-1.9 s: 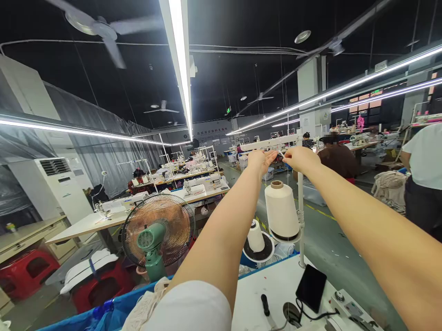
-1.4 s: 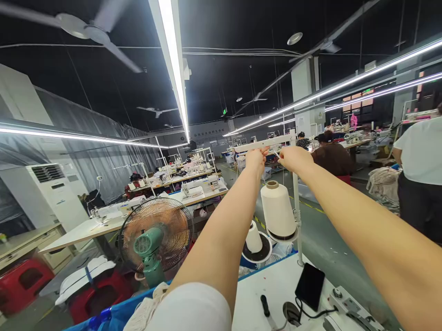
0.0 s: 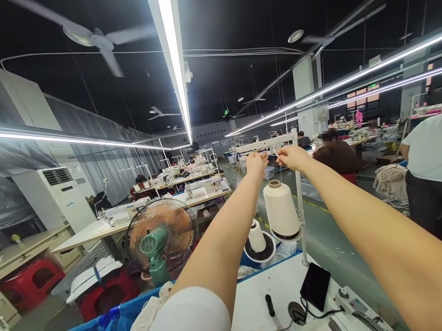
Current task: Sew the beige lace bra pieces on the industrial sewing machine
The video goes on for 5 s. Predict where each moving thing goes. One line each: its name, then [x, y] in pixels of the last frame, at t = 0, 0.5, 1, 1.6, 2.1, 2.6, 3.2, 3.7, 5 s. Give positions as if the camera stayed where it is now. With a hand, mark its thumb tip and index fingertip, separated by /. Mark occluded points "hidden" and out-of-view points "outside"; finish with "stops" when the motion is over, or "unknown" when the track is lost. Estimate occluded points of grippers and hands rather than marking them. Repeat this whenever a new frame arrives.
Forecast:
white sewing thread: [274, 154] [275, 154] [277, 154] [276, 153] [274, 158] [275, 159] [275, 173] [275, 181] [276, 199]
left hand: [262, 154]/[262, 155] [260, 154]/[260, 153] [276, 158]/[274, 158] [272, 149]/[274, 151] [271, 162]/[272, 164] [274, 167]/[275, 170] [273, 184]/[282, 188] [269, 208]/[278, 213] [275, 230]/[278, 241]
right hand: [280, 159]/[273, 160] [282, 160]/[276, 162] [283, 160]/[278, 161] [283, 159]/[276, 161] [278, 162]/[270, 160] [273, 153]/[271, 158] [272, 161]/[272, 165] [269, 159]/[271, 164] [278, 195]/[280, 193]

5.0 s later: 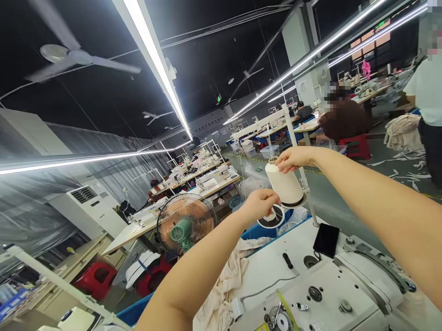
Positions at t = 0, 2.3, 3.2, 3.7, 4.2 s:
white sewing thread: [274, 173] [274, 202] [286, 188] [276, 190] [279, 193]
left hand: [277, 198]/[279, 205] [266, 299]/[268, 301] [294, 231]/[287, 244] [289, 256]/[281, 257] [289, 248]/[280, 253]
right hand: [276, 169]/[278, 167] [271, 150]/[271, 151] [274, 158]/[280, 157] [265, 140]/[268, 140] [267, 158]/[274, 160]

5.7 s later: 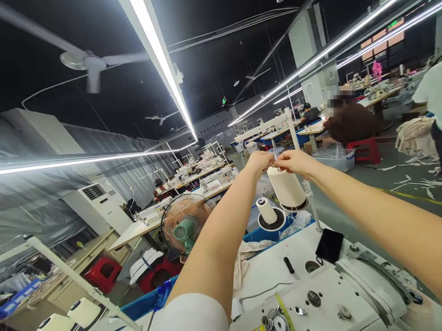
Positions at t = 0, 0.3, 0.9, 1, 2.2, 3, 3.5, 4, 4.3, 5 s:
white sewing thread: [274, 159] [273, 161] [274, 170] [276, 170] [279, 184] [288, 208] hidden hidden hidden hidden
right hand: [271, 164]/[278, 166] [271, 169]/[278, 169] [270, 181]/[280, 181] [271, 180]/[281, 180] [296, 176]/[301, 178] [305, 176]/[318, 198] unknown

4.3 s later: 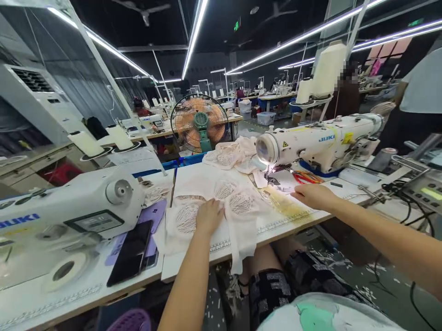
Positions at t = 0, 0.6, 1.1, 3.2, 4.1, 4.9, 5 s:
beige lace bra: [236, 200] [239, 205] [239, 202] [274, 225] [285, 233] [278, 225] [280, 226]
left hand: [220, 210]/[218, 203] [231, 200]/[234, 198] [257, 170]/[250, 167] [278, 237]/[274, 244] [325, 259]/[312, 257] [310, 247]/[297, 247] [312, 251]/[300, 251]
right hand: [292, 196]/[302, 203] [292, 209]/[295, 215] [293, 209]/[298, 216] [324, 267]/[328, 278] [339, 269]/[362, 302] [330, 256]/[341, 265] [333, 261]/[345, 270]

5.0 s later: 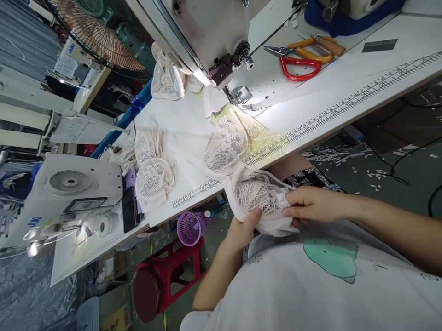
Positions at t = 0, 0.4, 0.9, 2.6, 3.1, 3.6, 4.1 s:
beige lace bra: [240, 171] [245, 177] [248, 175] [241, 200] [239, 214] [251, 213] [265, 199]
left hand: [256, 211]/[259, 196] [264, 228]/[269, 202] [278, 221]/[282, 212] [217, 217]/[236, 206] [216, 209]/[228, 190] [234, 202]/[246, 196] [249, 180]/[258, 175]
right hand: [281, 217]/[297, 220] [284, 230]/[308, 240] [294, 222]/[331, 221] unknown

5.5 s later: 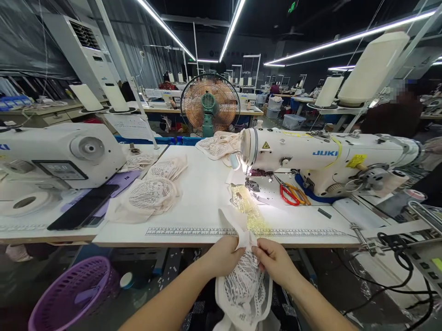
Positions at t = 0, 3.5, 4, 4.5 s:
beige lace bra: [243, 271] [262, 241] [257, 237] [253, 228]
left hand: [248, 248]/[252, 258] [249, 202]/[246, 201] [242, 191]/[240, 186] [242, 187]/[240, 187]

